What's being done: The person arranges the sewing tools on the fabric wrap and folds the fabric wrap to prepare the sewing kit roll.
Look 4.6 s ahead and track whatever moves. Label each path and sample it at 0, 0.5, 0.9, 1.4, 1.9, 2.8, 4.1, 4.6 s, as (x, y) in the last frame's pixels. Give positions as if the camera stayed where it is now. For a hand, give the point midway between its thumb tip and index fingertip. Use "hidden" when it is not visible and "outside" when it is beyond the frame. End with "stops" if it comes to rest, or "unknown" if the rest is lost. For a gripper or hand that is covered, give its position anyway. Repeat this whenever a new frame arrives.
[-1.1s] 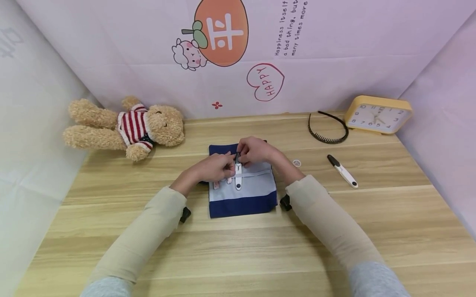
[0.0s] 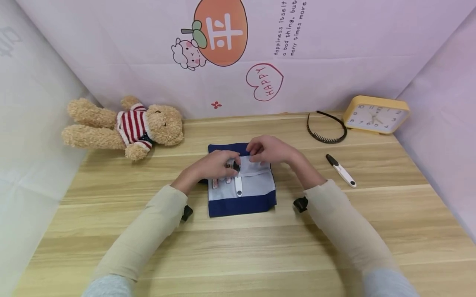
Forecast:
small cream thread spool: (295, 164) (295, 164) (295, 164) (295, 164) (295, 163) (270, 155) (249, 167) (248, 168)
right hand: (253, 156) (275, 152) (288, 153) (298, 163) (298, 164) (275, 154) (254, 166) (253, 166)

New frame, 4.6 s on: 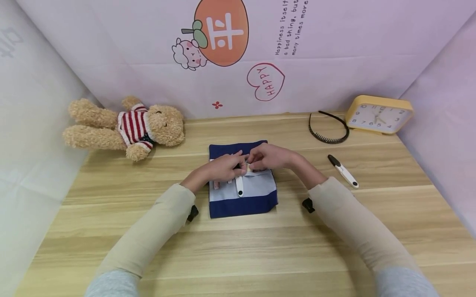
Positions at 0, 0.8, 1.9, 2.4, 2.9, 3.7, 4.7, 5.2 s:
white thread snips with black cap: (343, 172) (343, 172) (343, 172) (343, 172) (343, 172) (342, 170) (322, 164) (301, 154)
left hand: (249, 173) (246, 171) (255, 165) (260, 168) (261, 172) stops
right hand: (254, 167) (254, 165) (264, 161) (299, 152) (325, 149) (334, 158) (322, 149) (304, 139)

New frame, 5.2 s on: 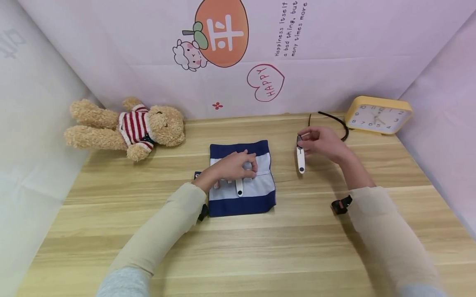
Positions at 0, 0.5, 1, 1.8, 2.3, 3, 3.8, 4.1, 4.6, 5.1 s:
white thread snips with black cap: (300, 154) (279, 148) (271, 149) (262, 160) (261, 174) stops
left hand: (259, 174) (259, 174) (258, 172) (259, 172) (259, 172) (259, 172) (243, 171) (234, 190) (219, 206) (218, 204)
right hand: (303, 139) (285, 133) (277, 133) (268, 146) (264, 158) (264, 162) (268, 145) (267, 142) (269, 145) (273, 147)

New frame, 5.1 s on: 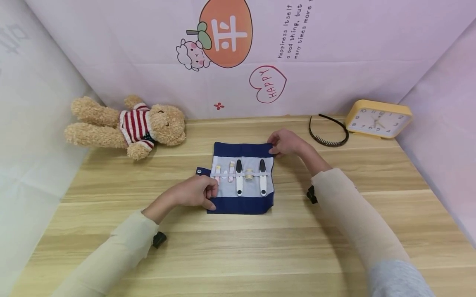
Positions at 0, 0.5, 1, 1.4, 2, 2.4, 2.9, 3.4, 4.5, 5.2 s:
navy and light blue fabric wrap: (242, 178) (241, 174) (242, 171) (243, 169) (245, 167) stops
white thread snips with black cap: (239, 177) (239, 173) (239, 170) (239, 167) (240, 166) (242, 166) (243, 166) (242, 166) (243, 164) (243, 161)
white thread snips with black cap: (263, 177) (261, 179) (260, 180) (258, 181) (256, 182) (255, 182) (250, 185) (247, 185) (243, 184) (244, 180)
left hand: (218, 204) (212, 193) (207, 183) (204, 176) (208, 171) (212, 166) (216, 162) (217, 157) (220, 151) (223, 152)
right hand: (274, 148) (281, 150) (286, 154) (289, 158) (290, 164) (292, 169) (293, 177) (291, 182) (289, 189) (287, 182)

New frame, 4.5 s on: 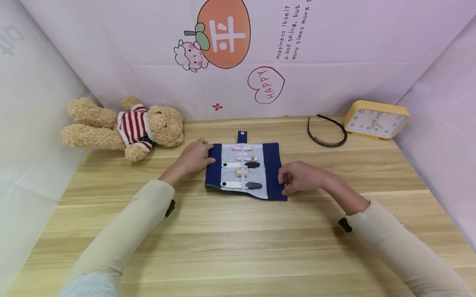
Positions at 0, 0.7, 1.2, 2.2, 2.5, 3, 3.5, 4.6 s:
left hand: (219, 152) (222, 152) (226, 184) (221, 175) (222, 171) (235, 166) (250, 178) (248, 171)
right hand: (287, 190) (285, 183) (281, 192) (282, 173) (281, 170) (280, 171) (279, 170) (256, 164)

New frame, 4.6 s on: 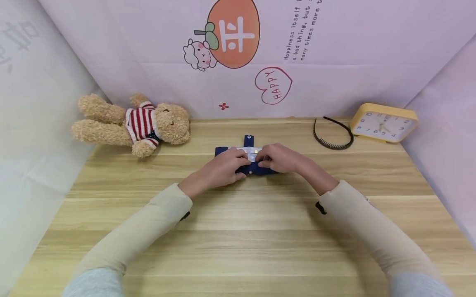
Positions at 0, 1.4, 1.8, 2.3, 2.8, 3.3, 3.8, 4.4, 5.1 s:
navy and light blue fabric wrap: (251, 163) (251, 158) (251, 155) stops
left hand: (253, 171) (250, 157) stops
right hand: (261, 164) (257, 157) (257, 151) (257, 147) (255, 138) (253, 138) (254, 135) (254, 142) (253, 144)

